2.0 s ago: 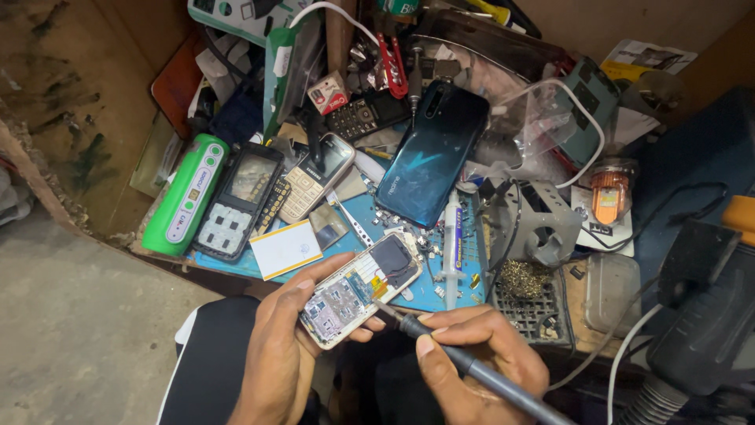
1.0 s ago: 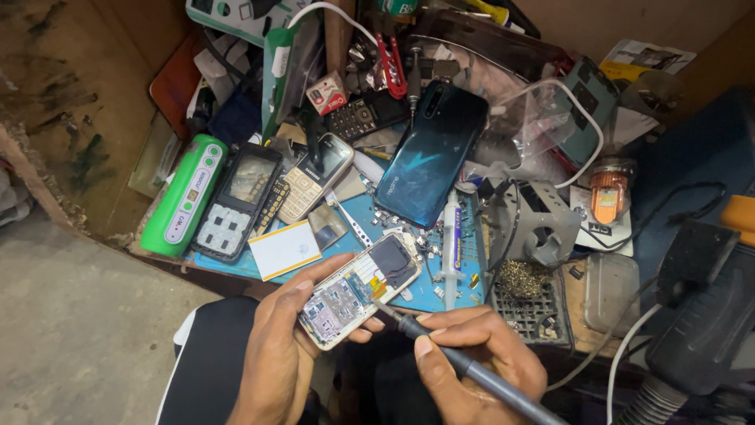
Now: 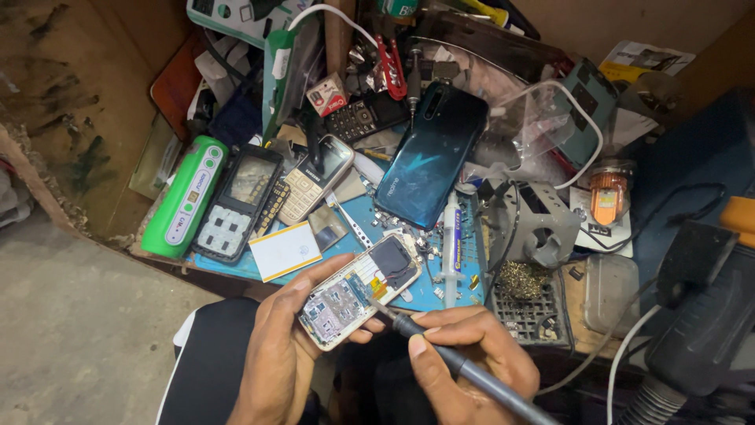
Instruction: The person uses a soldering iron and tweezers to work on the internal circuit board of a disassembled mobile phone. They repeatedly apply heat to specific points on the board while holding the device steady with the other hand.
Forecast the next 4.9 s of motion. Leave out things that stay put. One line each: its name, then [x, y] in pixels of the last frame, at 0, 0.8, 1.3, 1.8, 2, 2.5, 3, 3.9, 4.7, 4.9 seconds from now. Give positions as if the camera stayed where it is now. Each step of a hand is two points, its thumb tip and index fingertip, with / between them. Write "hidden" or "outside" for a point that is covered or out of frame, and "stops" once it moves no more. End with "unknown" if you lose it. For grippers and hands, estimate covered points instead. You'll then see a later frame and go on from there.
gray soldering iron: [464, 366] [468, 366] [465, 365] [449, 381] [445, 382] [450, 380] [461, 372] [461, 370] [459, 374] [447, 384]
left hand: [303, 276]/[352, 260] [316, 319]/[351, 258] [329, 325]/[353, 257] [325, 330]/[351, 259] [322, 333]/[351, 259] [324, 328]/[350, 259] stops
right hand: [419, 339]/[433, 339] [424, 338]/[438, 338] [423, 342]/[438, 341] [403, 361]/[418, 359] [400, 364]/[415, 361] [406, 361]/[419, 359] [420, 352]/[435, 351] [421, 350]/[438, 353] [419, 356]/[435, 356] [405, 363]/[423, 365]

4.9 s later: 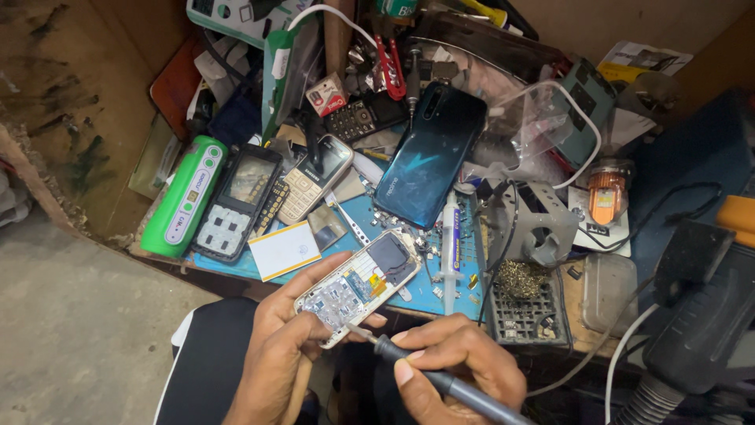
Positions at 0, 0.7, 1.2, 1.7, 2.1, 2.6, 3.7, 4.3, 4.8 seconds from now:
gray soldering iron: [445, 382] [461, 372] [454, 365] [439, 356] [456, 369] [449, 368] [471, 371] stops
left hand: [327, 324]/[348, 259] [322, 329]/[346, 260] [324, 327]/[350, 260] [324, 329]/[348, 260] [322, 331]/[348, 262] [322, 330]/[348, 261] [329, 325]/[350, 260] [320, 302]/[349, 260] [305, 284]/[347, 263]
right hand: [404, 362]/[421, 365] [419, 353]/[436, 356] [416, 344]/[430, 344] [391, 333]/[402, 327] [412, 346]/[424, 346] [404, 347]/[416, 345] [428, 348]/[442, 348] [427, 342]/[439, 342] [422, 346]/[436, 348]

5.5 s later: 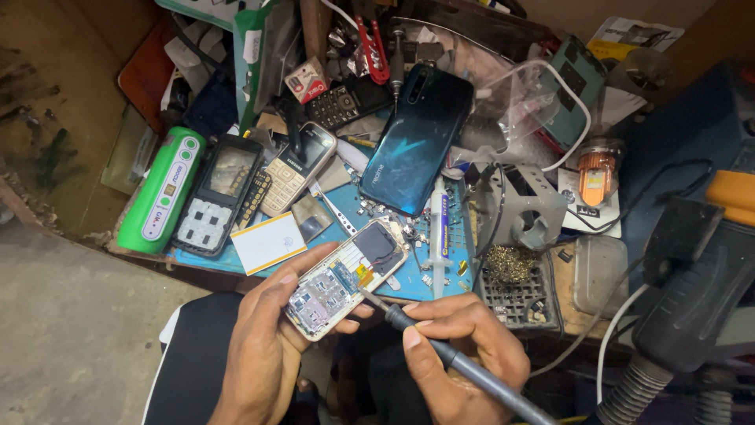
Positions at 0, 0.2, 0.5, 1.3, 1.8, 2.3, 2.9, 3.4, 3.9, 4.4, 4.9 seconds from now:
gray soldering iron: [457, 359] [454, 361] [455, 359] [448, 355] [444, 355] [439, 354] [440, 354] [436, 353] [442, 352] [443, 352] [436, 352]
right hand: [412, 334]/[428, 335] [411, 336]/[426, 336] [410, 335]/[428, 337] [406, 329]/[419, 331] [400, 328]/[413, 330] [397, 330]/[410, 329] [398, 327]/[410, 326] [394, 330]/[404, 327] [400, 327]/[412, 327] [401, 326]/[414, 325] [394, 330]/[406, 327]

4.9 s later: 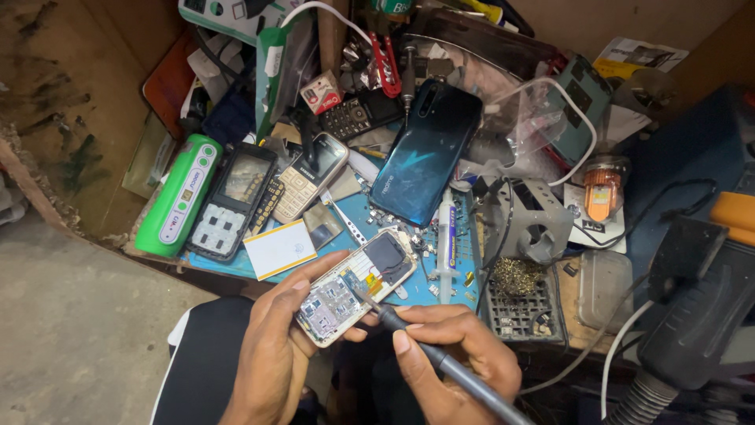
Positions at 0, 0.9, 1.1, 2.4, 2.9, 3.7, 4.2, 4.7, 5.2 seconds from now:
gray soldering iron: [442, 361] [443, 360] [439, 360] [443, 359] [448, 361] [458, 364] stops
right hand: [402, 338]/[414, 336] [402, 335]/[415, 334] [399, 334]/[411, 333] [402, 335]/[412, 332] [409, 337]/[420, 337] [417, 339]/[434, 341] stops

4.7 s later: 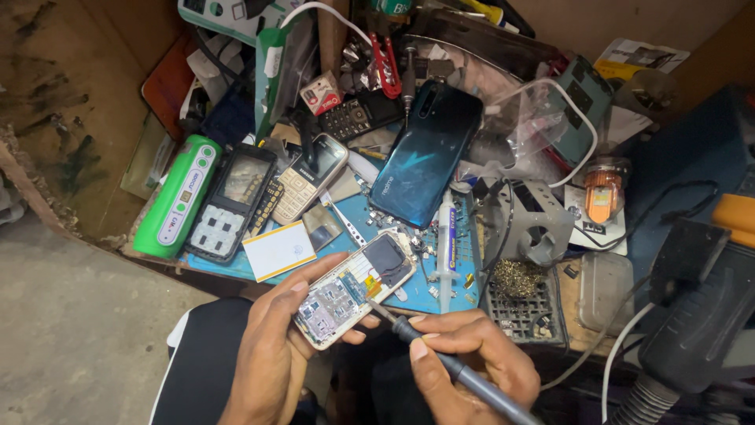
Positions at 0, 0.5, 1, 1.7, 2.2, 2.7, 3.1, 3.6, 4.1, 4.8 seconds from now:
gray soldering iron: [457, 368] [457, 368] [456, 366] [450, 363] [446, 362] [442, 361] [440, 360] [438, 358] [444, 359] [450, 361]
right hand: [419, 343]/[434, 345] [419, 344]/[434, 344] [419, 343]/[434, 345] [413, 337]/[425, 339] [408, 337]/[420, 337] [406, 339]/[417, 336] [402, 336]/[414, 336] [399, 335]/[409, 333] [406, 334]/[418, 334] [412, 335]/[423, 337]

